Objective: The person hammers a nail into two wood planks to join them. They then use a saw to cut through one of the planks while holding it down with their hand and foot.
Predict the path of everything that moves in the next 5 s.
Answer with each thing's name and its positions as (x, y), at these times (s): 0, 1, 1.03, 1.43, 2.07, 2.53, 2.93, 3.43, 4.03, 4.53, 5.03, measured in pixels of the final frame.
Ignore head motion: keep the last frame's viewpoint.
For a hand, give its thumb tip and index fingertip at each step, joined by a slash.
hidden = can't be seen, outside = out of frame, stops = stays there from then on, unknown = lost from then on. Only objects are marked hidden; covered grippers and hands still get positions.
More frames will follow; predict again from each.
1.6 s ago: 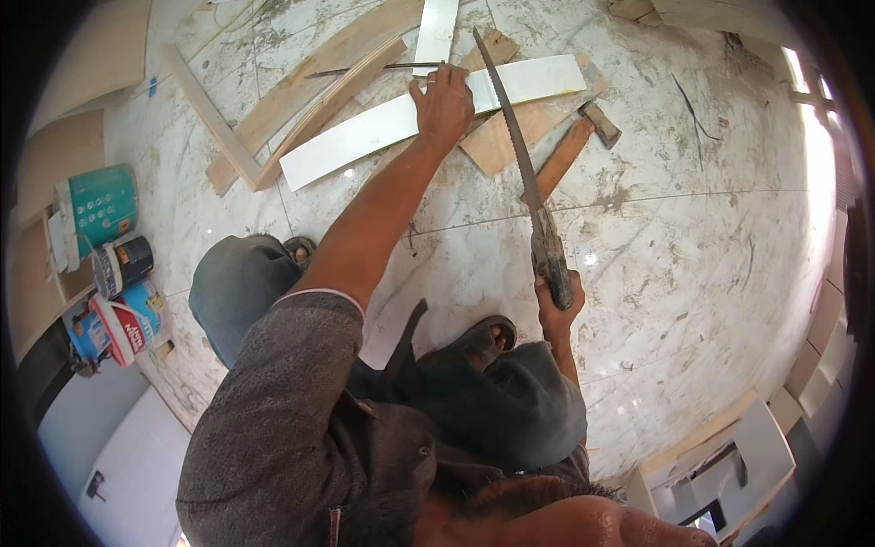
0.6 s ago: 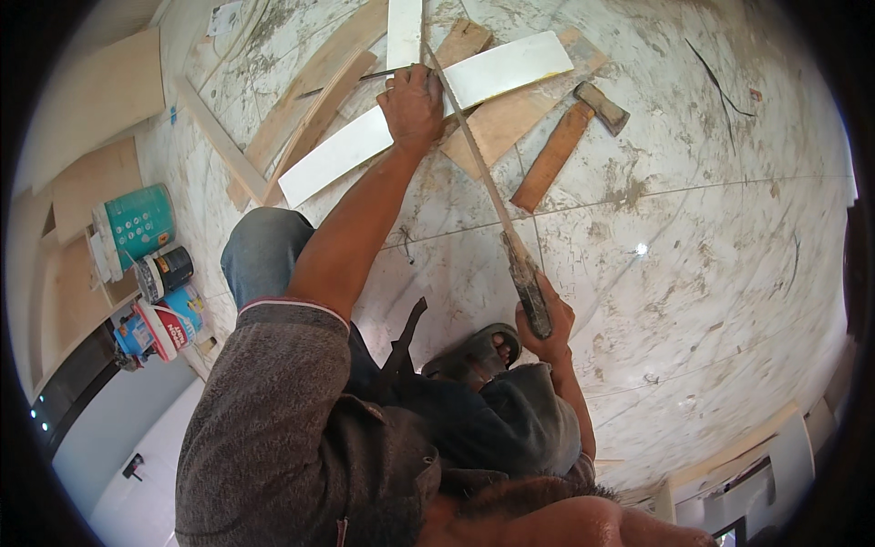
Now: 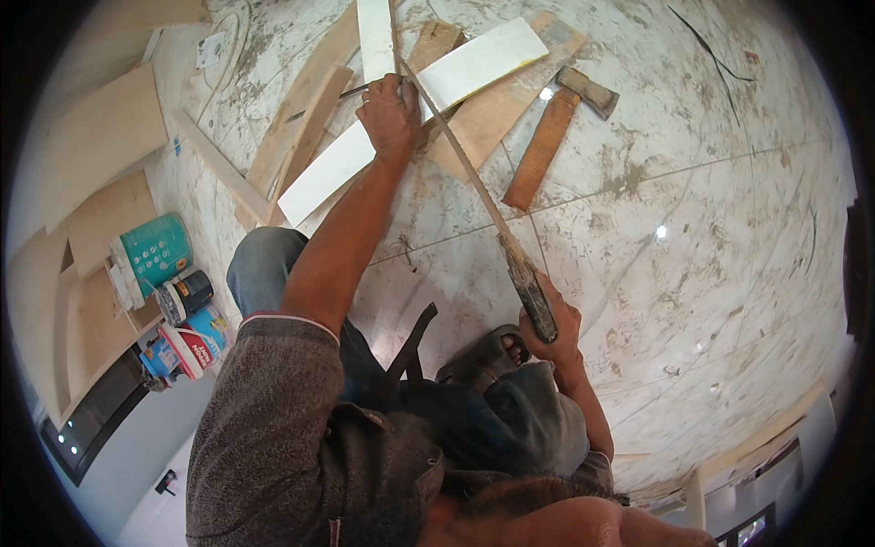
hand saw with dark handle: (487, 202) (458, 157) (463, 168) (463, 172) (452, 148) (439, 128) (439, 128) (452, 153) (463, 176) (437, 124) (452, 156)
long white plank: (403, 107) (402, 100) (402, 101) (396, 99) (396, 92) stops
left hand: (410, 85)/(402, 82) (406, 80)/(398, 78) (406, 79)/(397, 78) (401, 79)/(394, 79) (412, 79)/(391, 78) (410, 79)/(389, 79) (413, 76)/(390, 77) (408, 73)/(387, 80) (411, 67)/(393, 75) (415, 71)/(398, 74) (408, 64)/(395, 72)
right hand: (525, 310)/(534, 267) (493, 275)/(504, 219) (497, 282)/(509, 229) (499, 290)/(509, 233) (485, 268)/(499, 206) (472, 238)/(480, 175) (470, 237)/(481, 173) (485, 266)/(499, 213) (501, 291)/(512, 252) (483, 234)/(483, 184) (491, 264)/(499, 219)

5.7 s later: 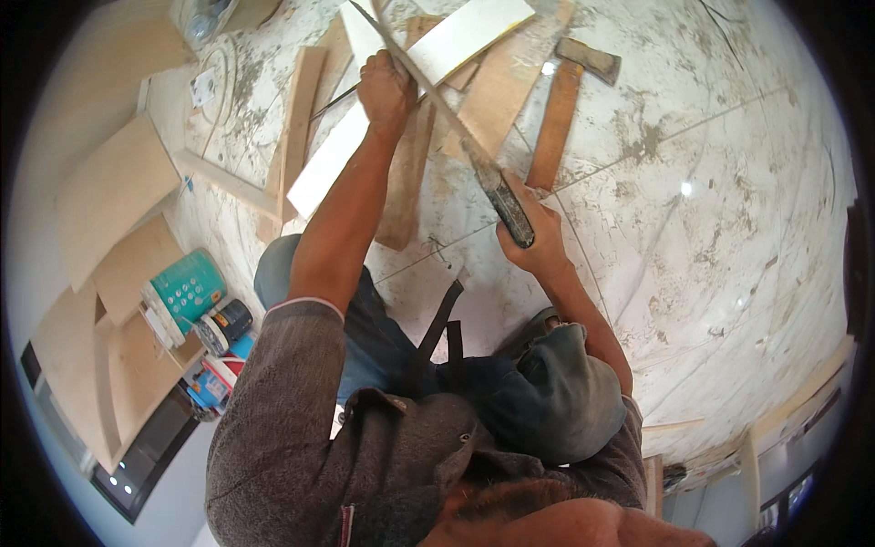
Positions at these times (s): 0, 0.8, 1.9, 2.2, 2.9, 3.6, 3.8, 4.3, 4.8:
hand saw with dark handle: (453, 120) (484, 143) (491, 174) (465, 147) (456, 127) (492, 172) (452, 119) (458, 135) (483, 173)
right hand: (512, 233)/(516, 182) (527, 234)/(529, 193) (541, 279)/(548, 243) (525, 254)/(527, 212) (511, 223)/(512, 173) (536, 273)/(543, 233) (505, 222)/(508, 175) (508, 249)/(513, 202) (526, 282)/(538, 244)

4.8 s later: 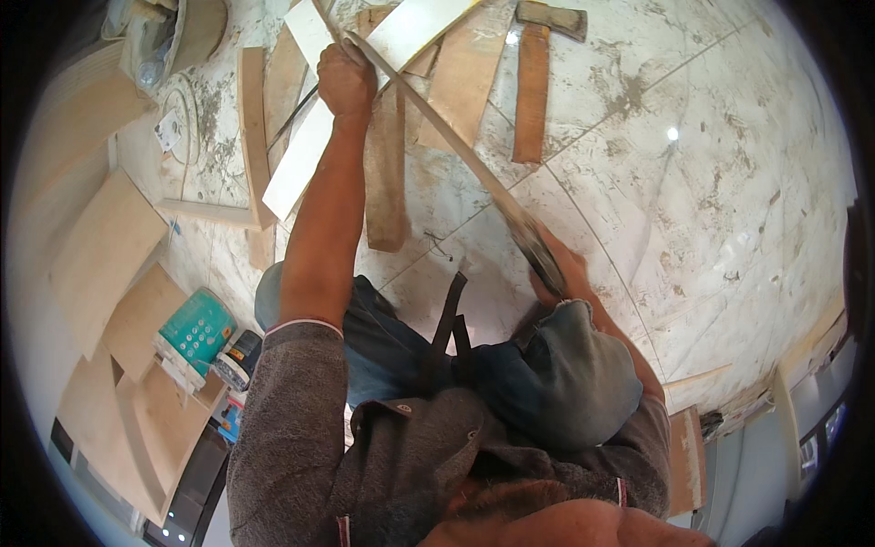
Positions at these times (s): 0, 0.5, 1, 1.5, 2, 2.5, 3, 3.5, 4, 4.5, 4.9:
hand saw with dark handle: (468, 157) (468, 158) (468, 154) (423, 69) (474, 123) (414, 58) (474, 114) (420, 54) (466, 89) (430, 60) (430, 60)
long white plank: (357, 79) (355, 79) (356, 80) (356, 55) (363, 61) (369, 54) stops
left hand: (350, 42)/(345, 56) (352, 42)/(345, 55) (354, 46)/(348, 57) (360, 27)/(352, 31) (366, 38)/(353, 40) (374, 29)/(362, 32) (366, 32)/(358, 36) (372, 29)/(364, 29) stops
right hand: (533, 261)/(539, 220) (530, 249)/(532, 210) (528, 252)/(531, 208) (491, 162)/(491, 109) (547, 227)/(548, 173) (493, 157)/(490, 104) (560, 225)/(557, 177) (496, 153)/(491, 97) (548, 201)/(545, 145) (514, 164)/(503, 103) (522, 169)/(512, 117)

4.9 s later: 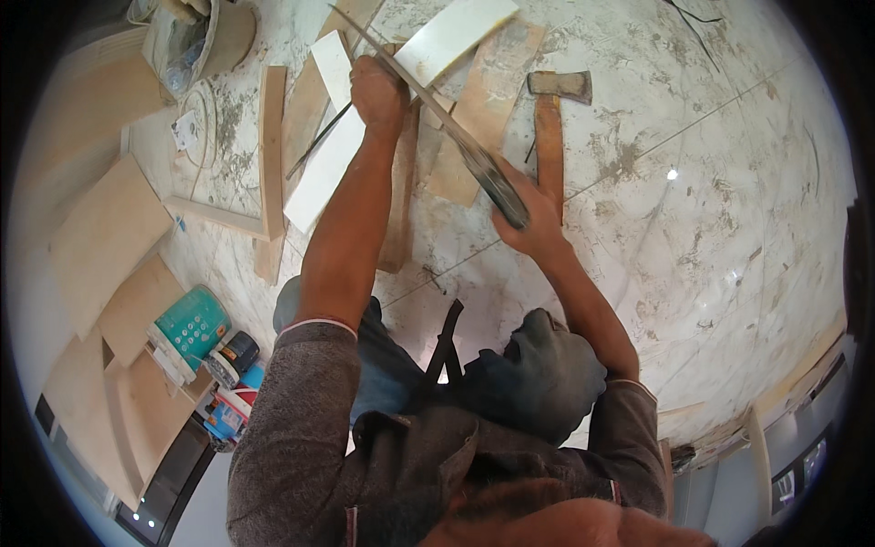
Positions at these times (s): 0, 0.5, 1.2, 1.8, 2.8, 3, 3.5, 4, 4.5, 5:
hand saw with dark handle: (440, 115) (445, 128) (442, 124) (457, 156) (471, 168) (421, 105) (444, 137) (461, 158) (472, 175) (447, 133)
left hand: (393, 69)/(381, 68) (385, 66)/(374, 69) (391, 65)/(374, 67) (381, 60)/(366, 66) (381, 54)/(371, 63) (378, 55)/(369, 64) (375, 53)/(369, 64) (376, 49)/(369, 62) stops
right hand: (513, 223)/(509, 177) (504, 230)/(502, 178) (498, 218)/(498, 172) (512, 256)/(517, 216) (521, 278)/(530, 238) (477, 204)/(475, 159) (491, 233)/(496, 185) (509, 261)/(517, 217) (519, 274)/(527, 231) (496, 232)/(503, 190)

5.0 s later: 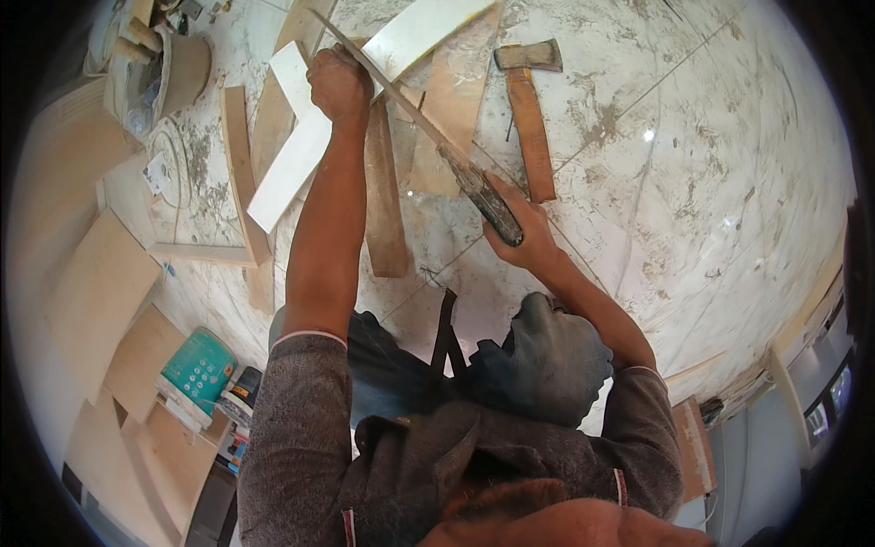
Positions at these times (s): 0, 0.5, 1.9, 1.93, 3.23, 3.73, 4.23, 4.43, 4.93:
hand saw with dark handle: (424, 124) (411, 106) (478, 136) (476, 138) (462, 162) (468, 148) (461, 150) (446, 157) (448, 157)
long white plank: (350, 89) (337, 105) (350, 105) (349, 106) (342, 114) (338, 99) (348, 88) stops
left hand: (346, 53)/(340, 64) (351, 61)/(331, 58) (391, 95)/(353, 63) (389, 95)/(352, 64) (360, 77)/(358, 58) (370, 50)/(364, 45) stops
right hand: (489, 218)/(489, 173) (483, 189)/(480, 153) (529, 236)/(544, 198) (528, 237)/(542, 198) (523, 262)/(537, 221) (521, 251)/(537, 210) (506, 244)/(521, 204) (493, 250)/(506, 208) (493, 254)/(505, 209)

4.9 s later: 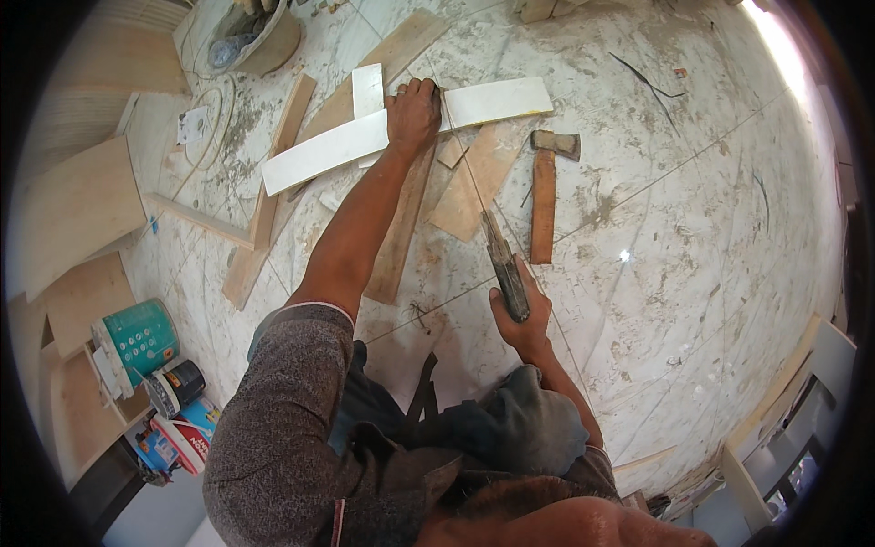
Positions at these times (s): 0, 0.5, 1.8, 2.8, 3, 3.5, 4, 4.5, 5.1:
hand saw with dark handle: (480, 200) (479, 199) (469, 183) (476, 184) (483, 191) (467, 160) (463, 146) (473, 165) (464, 167)
right hand: (494, 293)/(515, 254) (497, 289)/(516, 246) (486, 282)/(506, 245) (499, 280)/(517, 238) (500, 275)/(517, 233) (487, 252)/(501, 208) (484, 245)/(499, 199) (488, 251)/(502, 203) (472, 250)/(492, 200)

